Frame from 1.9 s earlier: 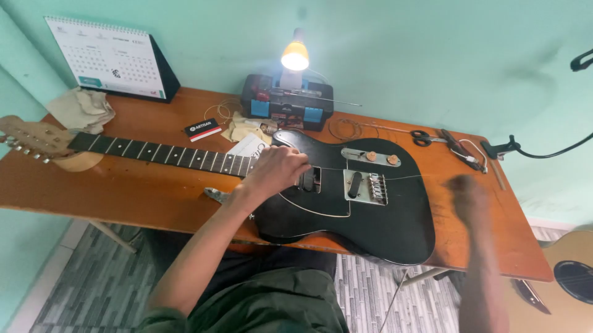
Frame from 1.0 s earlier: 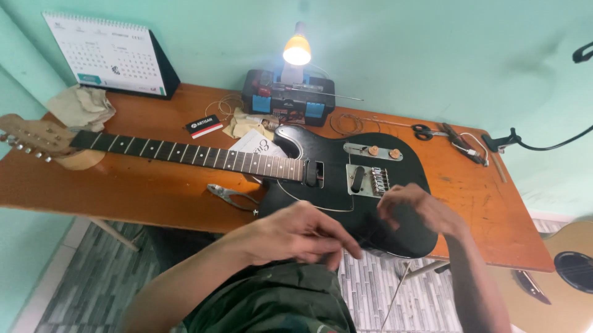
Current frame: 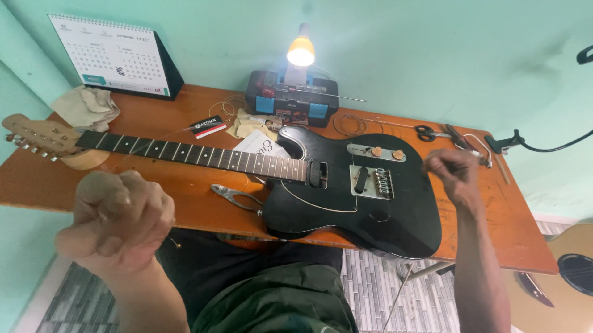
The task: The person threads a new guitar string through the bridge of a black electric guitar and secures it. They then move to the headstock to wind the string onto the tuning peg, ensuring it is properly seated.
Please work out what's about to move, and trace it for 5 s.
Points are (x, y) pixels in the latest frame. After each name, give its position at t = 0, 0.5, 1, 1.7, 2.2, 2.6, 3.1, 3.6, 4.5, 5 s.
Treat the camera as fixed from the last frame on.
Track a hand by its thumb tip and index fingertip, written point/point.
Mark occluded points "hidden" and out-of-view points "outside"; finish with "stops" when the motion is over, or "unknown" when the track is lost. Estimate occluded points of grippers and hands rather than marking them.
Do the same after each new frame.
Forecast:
thin metal guitar string: (167, 135) (403, 224) (390, 209) (349, 135) (344, 139) (343, 137) (344, 138) (345, 140) stops
left hand: (128, 232)/(130, 203) (358, 152)/(362, 149) (387, 164)/(381, 163) (335, 126)/(337, 123) (341, 138)/(345, 134) (342, 144)/(342, 127) (342, 142)/(340, 133) (343, 147)/(343, 138) (340, 141)/(346, 135) (341, 146)/(347, 136)
right hand: (428, 159)/(424, 168) (386, 221)/(404, 230) (381, 212)/(390, 221) (370, 153)/(371, 140) (342, 147)/(344, 140) (349, 151)/(339, 137) (351, 146)/(350, 143) (348, 147)/(349, 139) (347, 146)/(346, 142) (342, 151)/(346, 141)

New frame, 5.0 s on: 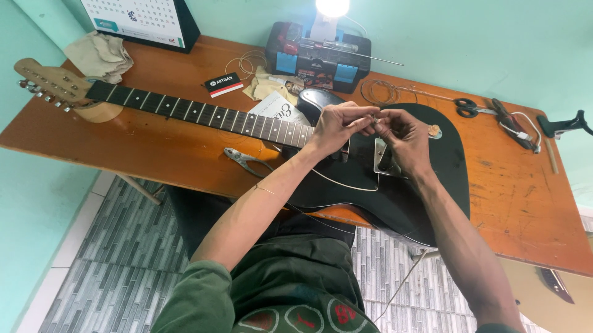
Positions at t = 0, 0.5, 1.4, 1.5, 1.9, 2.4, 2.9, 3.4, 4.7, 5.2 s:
left hand: (370, 119)/(378, 108) (374, 123)/(376, 108) (370, 119)/(372, 110) (370, 119)/(372, 110) (366, 117)/(371, 107) (370, 123)/(374, 114) (371, 127)/(375, 123) (373, 128)/(373, 128) (372, 112)/(381, 110) (366, 101)/(378, 97)
right hand: (371, 125)/(376, 113) (377, 121)/(379, 116) (383, 122)/(380, 123) (384, 119)/(381, 121) (380, 124)/(377, 124) (381, 119)/(384, 104) (376, 126)/(377, 125) (379, 130)/(380, 129) (363, 128)/(379, 115) (362, 128)/(371, 125)

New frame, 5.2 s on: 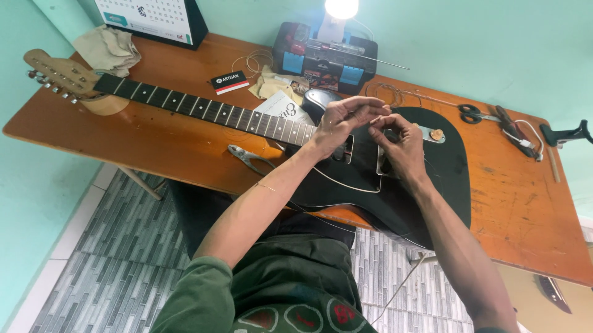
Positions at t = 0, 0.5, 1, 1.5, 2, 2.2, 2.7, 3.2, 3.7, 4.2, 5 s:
thin metal guitar string: (381, 116) (386, 113) (384, 118) (381, 121) (377, 124) (383, 135) (381, 123) (380, 122) (378, 125) (377, 124) (379, 119)
left hand: (373, 104)/(385, 100) (371, 104)/(385, 101) (374, 107)/(387, 105) (366, 105)/(375, 97) (356, 118)/(383, 103) (374, 131)/(387, 137) (371, 124)/(374, 131) (374, 118)/(378, 117) (371, 129)/(378, 122) (373, 126)/(375, 123) (370, 122)/(375, 120)
right hand: (368, 131)/(377, 128) (389, 116)/(384, 114) (374, 129)/(379, 125) (384, 125)/(388, 128) (386, 136)/(388, 140) (373, 144)/(378, 144) (391, 120)/(391, 122) (379, 130)/(380, 129) (383, 124)/(382, 120) (381, 125)/(382, 117) (386, 124)/(394, 114)

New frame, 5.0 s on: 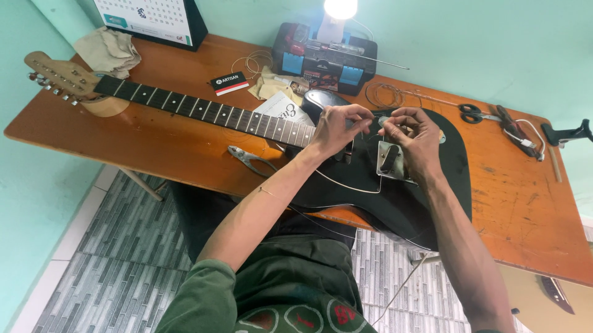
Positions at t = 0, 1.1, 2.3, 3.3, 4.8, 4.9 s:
left hand: (370, 121)/(375, 120) (377, 133)/(375, 129) (375, 127)/(374, 125) (376, 133)/(373, 130) (382, 133)/(382, 130) (380, 132)/(382, 128)
right hand: (385, 124)/(393, 113) (376, 132)/(375, 126) (377, 131)/(374, 111) (381, 129)/(379, 130) (388, 122)/(383, 141) (383, 131)/(381, 142)

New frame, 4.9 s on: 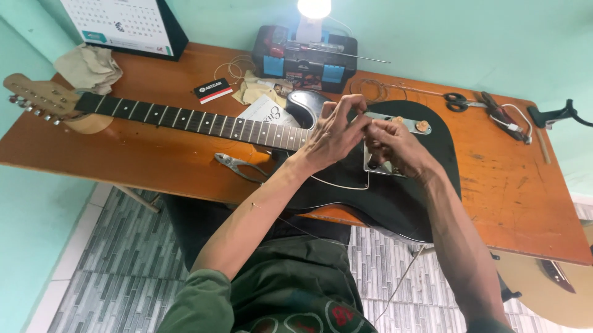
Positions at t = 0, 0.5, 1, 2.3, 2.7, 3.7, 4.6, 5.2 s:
thin metal guitar string: (368, 123) (366, 126) (370, 122) (371, 130) (363, 124) (354, 108) (356, 105) (272, 105)
left hand: (364, 129)/(366, 125) (363, 122)/(362, 123) (370, 129)/(366, 125) (372, 138)/(375, 129) (359, 120)/(363, 121) (323, 106)/(340, 107) (338, 101)/(336, 102) (244, 88)/(248, 102)
right hand: (367, 127)/(367, 138) (362, 131)/(363, 150) (365, 128)/(374, 145) (384, 145)/(360, 127) (372, 137)/(357, 121) (371, 123)/(367, 130) (367, 128)/(366, 103) (287, 111)/(281, 112)

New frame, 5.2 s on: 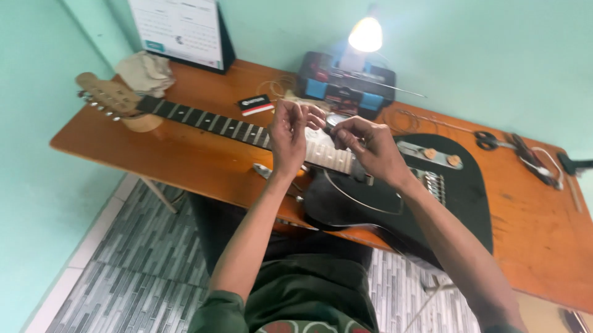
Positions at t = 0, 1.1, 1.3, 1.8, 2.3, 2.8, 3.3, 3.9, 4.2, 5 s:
thin metal guitar string: (324, 125) (253, 115) (253, 116) (248, 116) (236, 115) (240, 126) (232, 121) (237, 130) (249, 136) (237, 91)
left hand: (303, 107)/(303, 120) (240, 121)/(240, 114) (244, 121)/(246, 112) (241, 122)/(249, 113) (228, 123)/(229, 121) (235, 128)/(234, 126) (225, 124)/(227, 124) (243, 137)/(240, 136) (247, 147)/(248, 145) (221, 136)/(222, 128)
right hand: (337, 131)/(331, 131) (261, 113)/(260, 116) (259, 122)/(259, 125) (255, 112)/(257, 121) (242, 110)/(242, 109) (238, 123)/(238, 119) (231, 124)/(234, 126) (231, 133)/(232, 144) (253, 138)/(262, 131) (262, 46)/(261, 40)

